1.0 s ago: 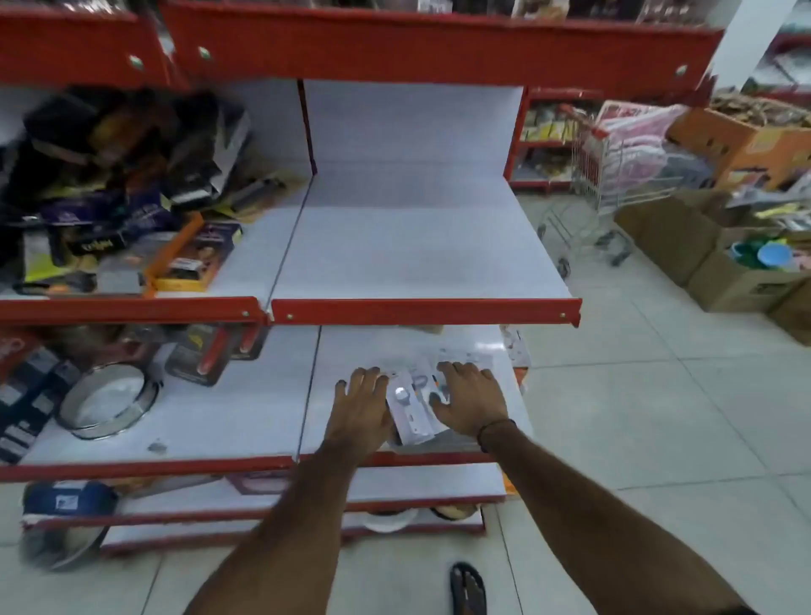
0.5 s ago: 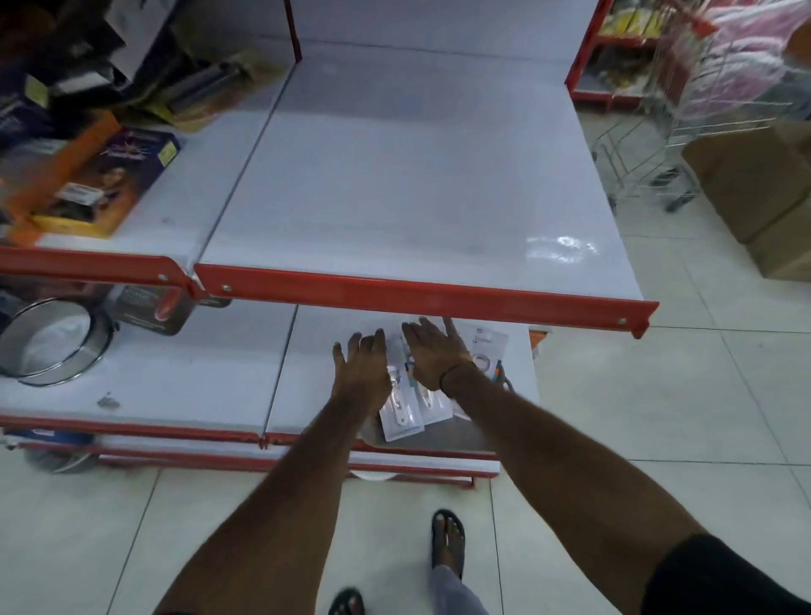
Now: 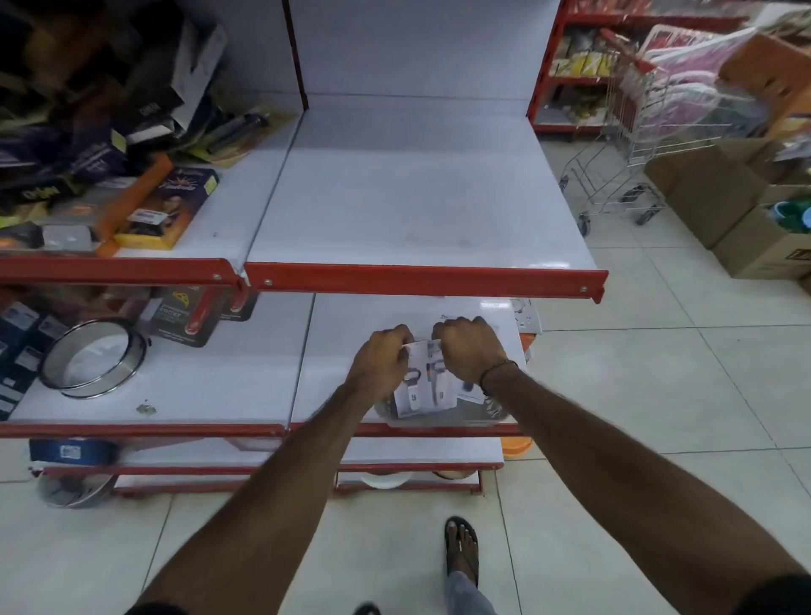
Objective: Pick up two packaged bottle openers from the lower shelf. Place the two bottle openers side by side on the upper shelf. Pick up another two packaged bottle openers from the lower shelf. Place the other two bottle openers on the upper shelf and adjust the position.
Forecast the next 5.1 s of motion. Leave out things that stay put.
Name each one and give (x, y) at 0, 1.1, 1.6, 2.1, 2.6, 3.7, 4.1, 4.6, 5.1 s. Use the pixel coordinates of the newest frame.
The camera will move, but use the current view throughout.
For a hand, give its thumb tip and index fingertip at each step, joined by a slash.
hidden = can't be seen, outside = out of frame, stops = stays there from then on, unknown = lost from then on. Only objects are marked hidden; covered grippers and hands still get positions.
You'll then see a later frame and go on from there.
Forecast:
packaged white-handled bottle opener: (412, 384) (351, 203) (363, 244) (361, 240) stops
packaged white-handled bottle opener: (440, 380) (417, 202) (414, 243) (417, 235) stops
packaged black-handled bottle opener: hidden (445, 355) (445, 355) (445, 355) (445, 355) (440, 376) (450, 329) (476, 195) (468, 238)
packaged black-handled bottle opener: hidden (474, 359) (474, 359) (474, 359) (474, 359) (471, 368) (518, 338) (566, 188) (527, 231)
left hand: (403, 350)/(409, 348) (339, 144)/(352, 136) (358, 197)/(366, 193) (384, 229)/(393, 214) (447, 374)/(447, 332) (443, 359)/(448, 335) (451, 289)/(471, 246) (454, 124)/(477, 103) (457, 191)/(473, 191)
right hand: (448, 345)/(441, 335) (427, 147)/(412, 147) (415, 197)/(407, 196) (446, 208)/(444, 199) (477, 357)/(498, 325) (480, 346)/(475, 334) (537, 283)/(528, 278) (587, 114)/(569, 110) (527, 195)/(514, 186)

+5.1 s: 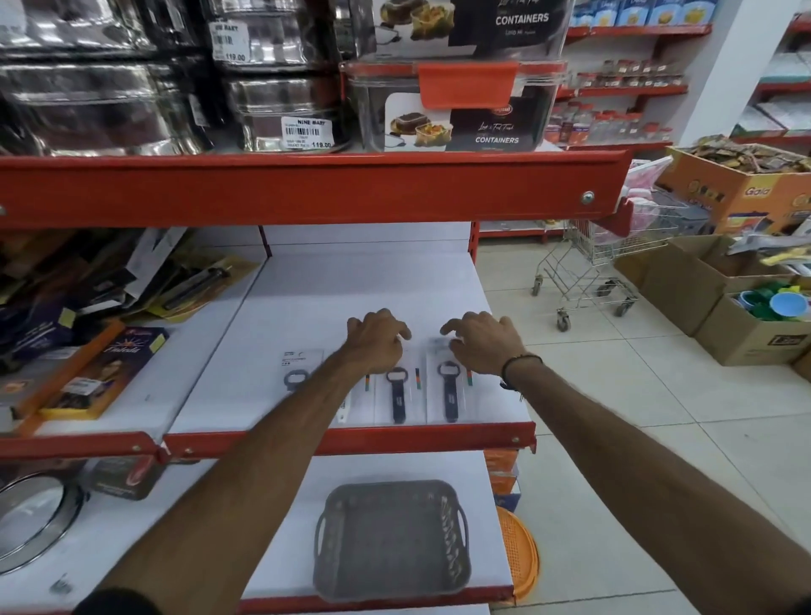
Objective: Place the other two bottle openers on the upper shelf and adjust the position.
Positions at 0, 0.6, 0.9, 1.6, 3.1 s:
packaged white-handled bottle opener: (298, 378) (286, 393) (268, 400) (205, 423) (205, 423)
packaged white-handled bottle opener: (347, 399) (342, 389) (332, 390) (331, 391) hidden
packaged black-handled bottle opener: (398, 387) (399, 405) (399, 405) (394, 389) (381, 392)
packaged black-handled bottle opener: (450, 383) (431, 407) (431, 407) (431, 407) (420, 395)
left hand: (386, 340)/(405, 336) (277, 413)/(292, 364) (278, 414)/(292, 368) (330, 412)/(338, 366) (368, 422)/(374, 374)
right hand: (454, 340)/(445, 329) (356, 414)/(348, 367) (345, 417)/(338, 372) (411, 417)/(400, 362) (436, 414)/(423, 364)

